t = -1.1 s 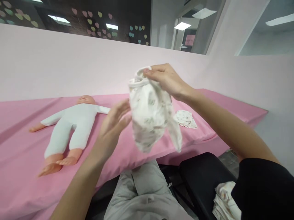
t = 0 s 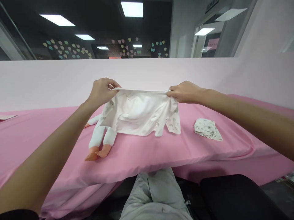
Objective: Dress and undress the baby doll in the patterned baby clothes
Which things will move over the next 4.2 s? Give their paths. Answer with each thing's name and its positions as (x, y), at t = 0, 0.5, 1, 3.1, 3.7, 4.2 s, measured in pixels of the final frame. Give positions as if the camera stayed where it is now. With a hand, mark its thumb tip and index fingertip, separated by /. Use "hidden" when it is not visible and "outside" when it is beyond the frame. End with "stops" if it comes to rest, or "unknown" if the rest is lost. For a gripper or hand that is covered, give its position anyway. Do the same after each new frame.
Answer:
baby doll with white body: (102, 133) (102, 133) (102, 133) (139, 122) (139, 126) (143, 120)
patterned white baby shirt: (140, 112) (143, 114) (155, 151) (152, 131) (152, 131) (135, 132)
left hand: (118, 91)/(121, 90) (112, 79)/(107, 82) (126, 122)/(124, 122) (146, 115)/(142, 117) (142, 122)/(140, 124) (135, 124)/(137, 125)
right hand: (174, 96)/(171, 99) (185, 84)/(194, 90) unknown

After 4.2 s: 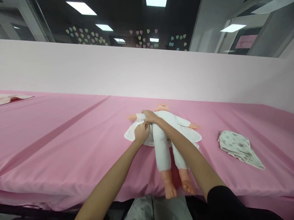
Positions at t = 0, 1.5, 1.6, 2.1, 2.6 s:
baby doll with white body: (166, 128) (171, 133) (172, 134) (172, 132) (171, 131)
patterned white baby shirt: (146, 136) (151, 132) (148, 131) (147, 129) (148, 128)
left hand: (147, 125)/(148, 127) (153, 111)/(154, 108) (149, 113)/(148, 110) (151, 111)/(149, 113) (155, 110)/(154, 115)
right hand: (145, 120)/(143, 115) (149, 123)/(151, 117) (153, 124)/(156, 117) (173, 123)/(182, 122) (173, 124)/(174, 123)

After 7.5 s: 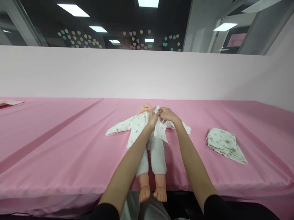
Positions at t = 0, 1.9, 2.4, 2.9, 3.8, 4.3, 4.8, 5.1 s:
patterned white baby shirt: (147, 127) (151, 120) stops
right hand: (159, 116)/(156, 110) (157, 132)/(162, 125) (157, 132)/(162, 124) (182, 125)/(181, 124) (189, 131)/(190, 130) stops

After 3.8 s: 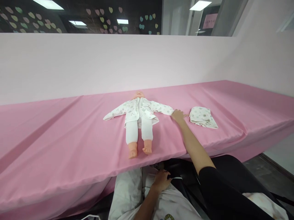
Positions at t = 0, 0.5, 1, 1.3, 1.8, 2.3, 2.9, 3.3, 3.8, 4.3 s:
patterned white baby pants: (202, 117) (202, 117) (202, 117) (202, 117) (202, 117) (204, 121) (152, 103) (157, 93) (143, 109) (141, 87)
left hand: (171, 179)/(171, 175) (168, 177)/(167, 180) (150, 156)/(154, 157) (149, 158)/(152, 157) (159, 162)/(158, 166) (166, 187)/(170, 188) (123, 103)/(124, 104) (114, 106)/(113, 98) (111, 49)/(127, 59) (119, 37)/(120, 48)
right hand: (175, 113)/(175, 112) (174, 113)/(175, 112) (174, 113)/(175, 112) (174, 114)/(175, 112) (174, 113)/(175, 112) (196, 116)/(191, 113) (171, 69)/(170, 67) (169, 53)/(171, 53) (118, 74)/(117, 69) (152, 62)/(169, 56)

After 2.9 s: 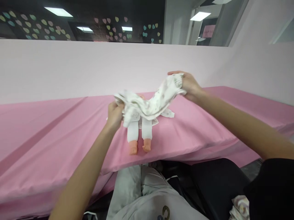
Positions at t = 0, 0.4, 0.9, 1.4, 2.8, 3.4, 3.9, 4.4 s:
patterned white baby pants: (152, 105) (157, 97) (144, 109) (143, 91) (140, 127) (140, 128) (139, 128) (137, 126)
left hand: (127, 104)/(127, 105) (118, 107)/(118, 100) (121, 62)/(133, 69) (128, 53)/(128, 60) (138, 115)/(139, 113) (136, 115)/(136, 111) (133, 114)/(135, 114) (129, 113)/(131, 111)
right hand: (169, 77)/(168, 75) (168, 63)/(169, 63) (126, 80)/(124, 77) (153, 72)/(167, 68) (139, 114)/(138, 114) (140, 114)/(135, 113) (139, 118)/(133, 112) (136, 117)/(138, 116)

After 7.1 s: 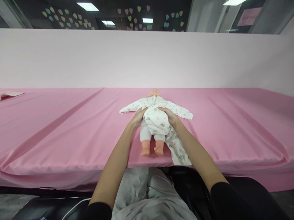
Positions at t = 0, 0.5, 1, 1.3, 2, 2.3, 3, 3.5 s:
left hand: (150, 107)/(152, 106) (147, 106)/(150, 106) (151, 110)/(152, 108) (153, 114)/(152, 109) (153, 115)/(152, 108) (153, 112)/(153, 108) (152, 116)/(153, 108) (153, 117)/(153, 109)
right hand: (156, 108)/(153, 108) (153, 115)/(151, 110) (154, 116)/(151, 109) (155, 117)/(153, 108) (156, 118)/(152, 112) (156, 112)/(153, 111) (156, 120)/(152, 111) (156, 120)/(153, 112)

